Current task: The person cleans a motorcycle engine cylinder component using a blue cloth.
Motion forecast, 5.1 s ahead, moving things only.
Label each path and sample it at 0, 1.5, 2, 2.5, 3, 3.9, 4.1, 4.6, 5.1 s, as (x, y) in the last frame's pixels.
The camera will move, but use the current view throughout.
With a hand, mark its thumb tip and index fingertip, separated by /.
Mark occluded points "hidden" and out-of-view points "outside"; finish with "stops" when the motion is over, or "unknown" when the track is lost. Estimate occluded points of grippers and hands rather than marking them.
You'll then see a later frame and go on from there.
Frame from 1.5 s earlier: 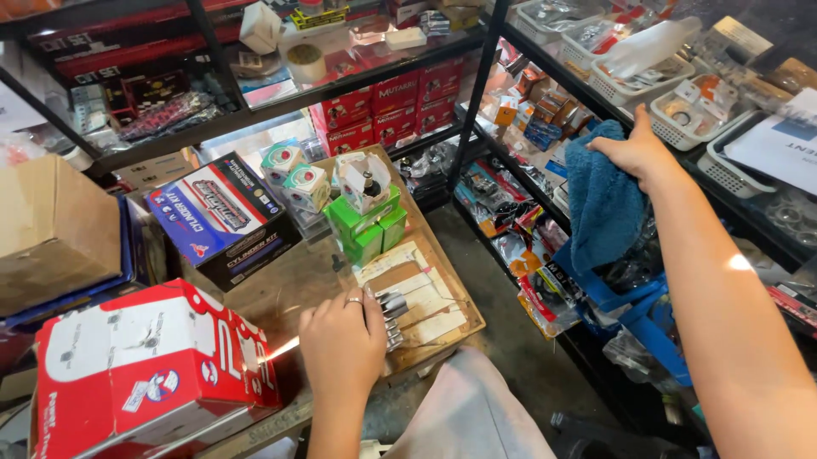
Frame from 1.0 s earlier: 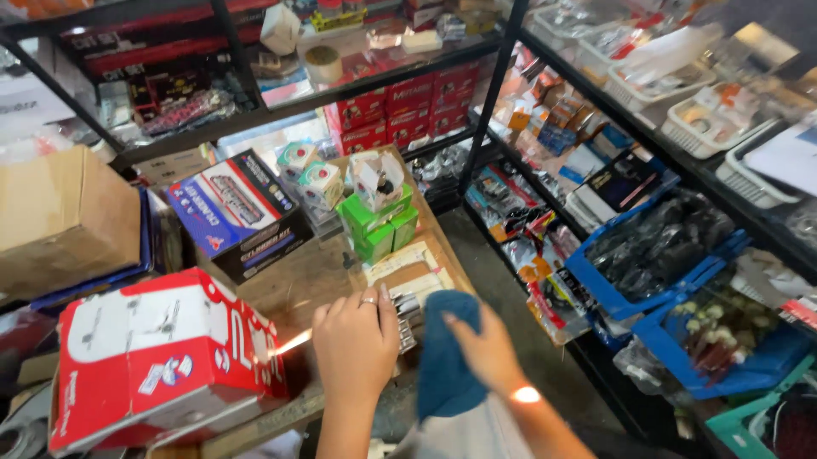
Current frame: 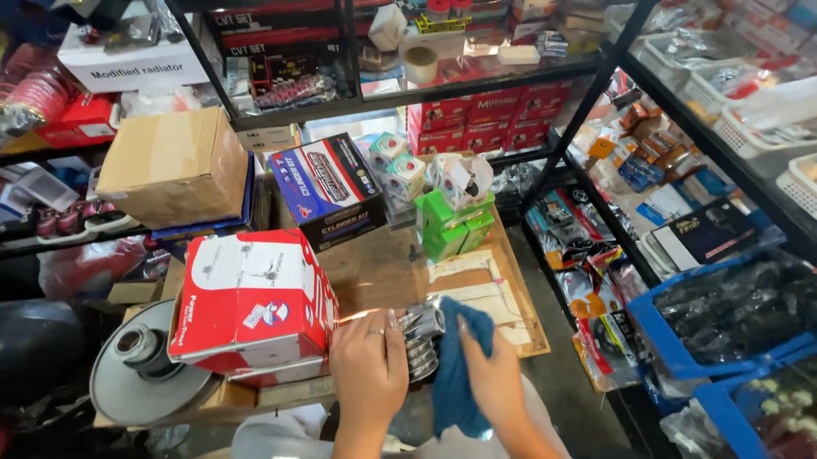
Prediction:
blue cloth: (460, 363) (473, 361) (465, 353) (458, 359) (459, 358) (494, 343) (477, 347) (474, 355) (465, 355)
finned metal engine cylinder: (414, 342) (454, 324) (432, 340) (431, 336) (435, 329) (450, 319) (454, 324) (437, 360) (426, 361)
left hand: (393, 321)/(398, 316) (441, 295)/(436, 299) (410, 327)/(418, 319) (404, 320)/(415, 315) (413, 305)/(418, 303) (435, 289)/(429, 294) (438, 296)/(433, 300) (422, 351)/(424, 338) (405, 346)/(411, 338)
right hand: (459, 327)/(452, 320) (485, 329)/(476, 325) (473, 350)/(472, 329) (469, 353)/(474, 337) (466, 344)/(463, 331) (498, 297)/(488, 305) (486, 318)/(475, 326) (479, 339)/(474, 320) (477, 341)/(474, 316)

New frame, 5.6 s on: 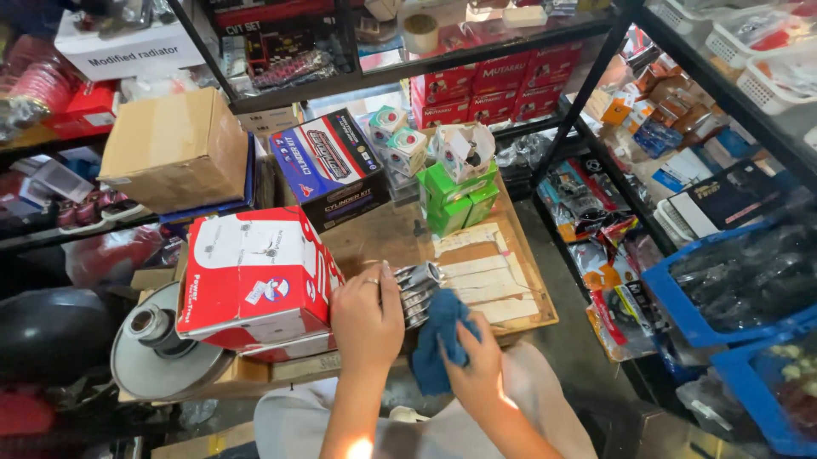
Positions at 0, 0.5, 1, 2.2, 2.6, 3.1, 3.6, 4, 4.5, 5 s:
blue cloth: (442, 338) (436, 347) (437, 354) (478, 358) (595, 338) (557, 310) (472, 288) (481, 290) (483, 318) (463, 325)
finned metal engine cylinder: (411, 296) (413, 286) (414, 283) (428, 286) (426, 287) (428, 287) (434, 286) (446, 286) (442, 312) (421, 318)
left hand: (388, 272)/(392, 272) (393, 258)/(394, 263) (387, 256)/(390, 256) (408, 247)/(408, 257) (407, 249)/(409, 259) (409, 250)/(409, 262) (417, 254)/(416, 264) (447, 255)/(432, 252) (441, 346)/(441, 271) (419, 354)/(397, 288)
right hand: (456, 335)/(467, 319) (450, 352)/(459, 334) (445, 351)/(446, 322) (502, 335)/(500, 321) (634, 316)/(629, 304) (582, 293)/(584, 280) (474, 276)/(467, 251) (486, 283)/(481, 260) (491, 307)/(490, 289) (469, 315)/(468, 295)

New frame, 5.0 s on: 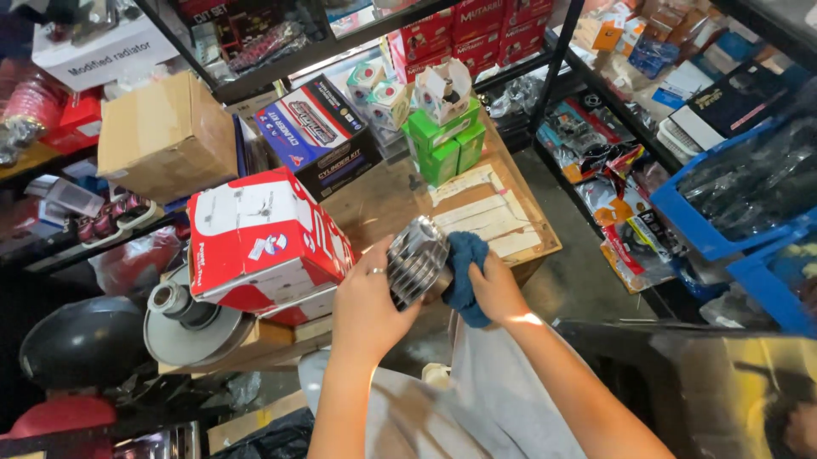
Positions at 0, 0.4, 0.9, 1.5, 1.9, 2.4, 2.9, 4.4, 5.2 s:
blue cloth: (466, 274) (465, 277) (698, 330) (462, 279) (465, 295) (480, 302) (530, 288) (458, 282) (464, 285)
finned metal engine cylinder: (416, 261) (415, 259) (411, 255) (406, 266) (412, 264) (409, 250) (408, 251) (398, 268) (405, 268)
left hand: (419, 295)/(390, 235) (417, 294)/(387, 235) (415, 286)/(384, 229) (414, 305)/(380, 246) (418, 303)/(390, 241) (412, 288)/(380, 231) (412, 290)/(381, 232) (410, 306)/(378, 247) (408, 315)/(385, 250)
right hand: (471, 264)/(468, 246) (470, 270)/(470, 249) (743, 319)/(715, 301) (463, 273)/(464, 248) (468, 279)/(461, 264) (490, 281)/(503, 267) (538, 286)/(558, 256) (451, 255)/(450, 245) (463, 253)/(463, 251)

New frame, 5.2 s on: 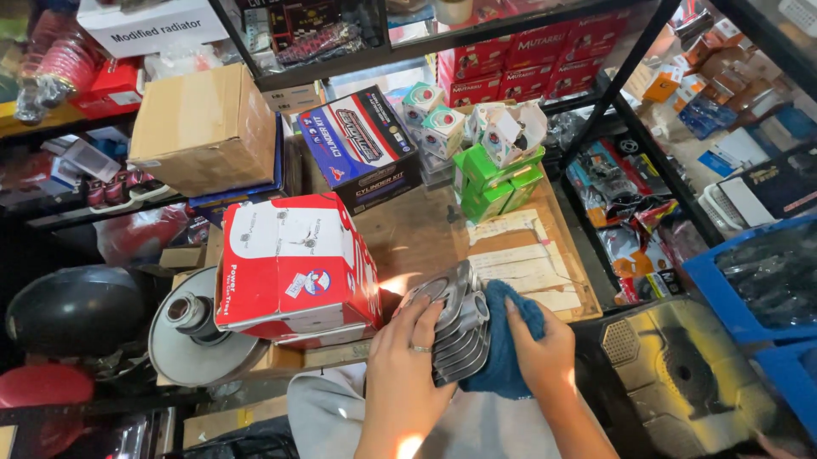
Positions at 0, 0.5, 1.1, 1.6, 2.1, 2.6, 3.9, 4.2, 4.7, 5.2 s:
blue cloth: (504, 342) (496, 356) (512, 346) (503, 339) (521, 356) (527, 342) (517, 345) (508, 318) (503, 321) (515, 337)
left hand: (449, 375)/(437, 302) (449, 371)/(434, 299) (454, 376)/(438, 302) (454, 373)/(444, 307) (453, 371)/(445, 304) (456, 371)/(443, 304) (451, 354)/(449, 297) (446, 354)/(441, 292) (446, 365)/(438, 293) (455, 363)/(453, 292)
right hand: (508, 307)/(506, 303) (493, 327)/(491, 311) (516, 308)/(511, 305) (508, 319)/(507, 300) (535, 329)/(535, 305) (540, 318)/(540, 290) (526, 322)/(516, 310) (516, 296)/(511, 287) (501, 298)/(501, 295) (511, 307)/(509, 304)

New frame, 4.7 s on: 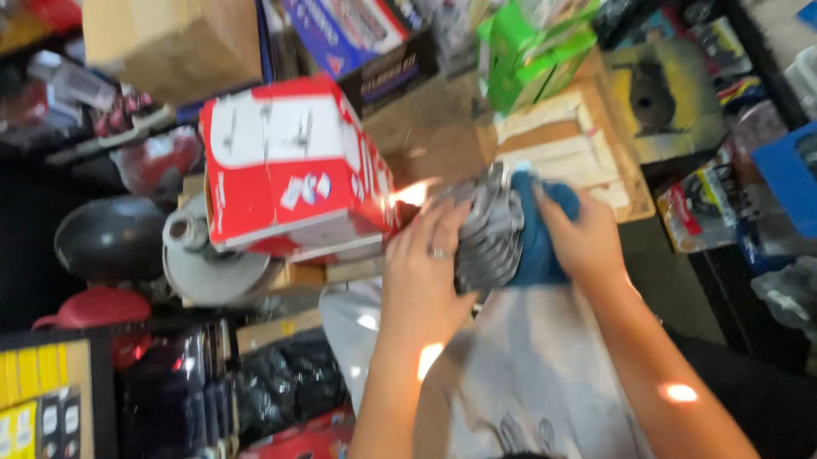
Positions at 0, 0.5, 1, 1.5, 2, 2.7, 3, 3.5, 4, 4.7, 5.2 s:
blue cloth: (540, 229) (554, 247) (535, 245) (526, 259) (523, 256) (604, 285) (623, 287) (565, 225) (559, 223) (519, 227) (550, 208)
finned metal engine cylinder: (483, 233) (495, 227) (503, 231) (496, 230) (485, 221) (486, 278) (492, 269) (502, 233) (496, 218) (471, 224) (477, 205)
left hand: (475, 281)/(464, 202) (486, 279)/(483, 200) (493, 284)/(489, 202) (498, 275)/(487, 195) (487, 266)/(460, 186) (487, 332)/(473, 289) (498, 305)/(451, 248) (506, 275)/(474, 212) (523, 254)/(454, 173) (454, 208)/(447, 198) (455, 198)/(448, 187)
right hand: (540, 204)/(539, 200) (551, 214)/(549, 210) (533, 194)/(542, 180) (527, 199)/(530, 179) (523, 194)/(526, 176) (632, 254)/(632, 239) (664, 254)/(666, 235) (552, 191)/(557, 164) (556, 183)/(558, 165) (514, 193)/(519, 169) (541, 177)/(550, 165)

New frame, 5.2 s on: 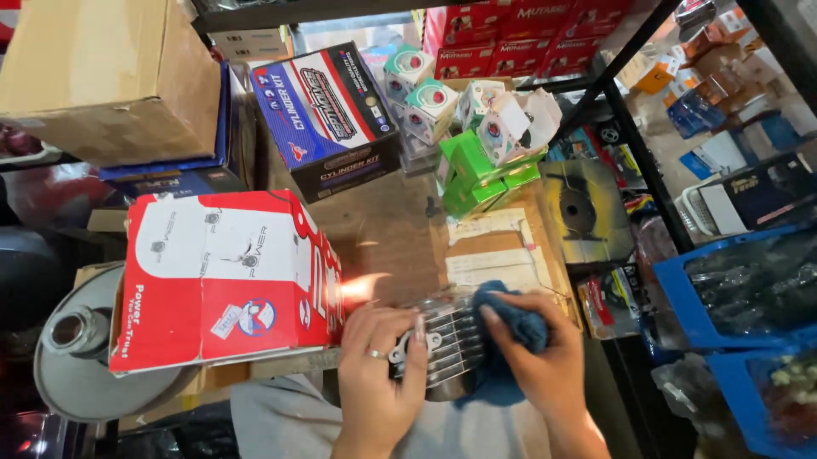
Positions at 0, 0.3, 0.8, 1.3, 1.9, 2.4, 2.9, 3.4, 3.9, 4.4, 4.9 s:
blue cloth: (506, 342) (510, 336) (501, 352) (507, 341) (475, 298) (538, 364) (483, 344) (518, 363) (480, 350) (517, 350) (517, 398)
finned metal engine cylinder: (440, 347) (461, 335) (471, 319) (472, 335) (439, 332) (438, 328) (427, 338) (446, 336) (429, 333) (464, 328) (529, 339)
left hand: (417, 335)/(412, 322) (440, 305)/(431, 305) (485, 284)/(471, 281) (465, 288)/(451, 286) (425, 288)/(416, 293) (408, 292)/(407, 295) (405, 300)/(412, 300) (400, 302)/(404, 289) (382, 287)/(391, 295) (440, 268)/(433, 273) (603, 359)/(583, 336)
right hand: (499, 309)/(508, 297) (496, 304)/(500, 294) (508, 309)/(509, 300) (533, 302)/(527, 291) (480, 323)/(457, 285) (558, 338)/(554, 325) (465, 356)/(465, 320) (551, 322)/(556, 308) (449, 299)/(475, 261) (508, 288)/(519, 280) (494, 386)/(578, 383)

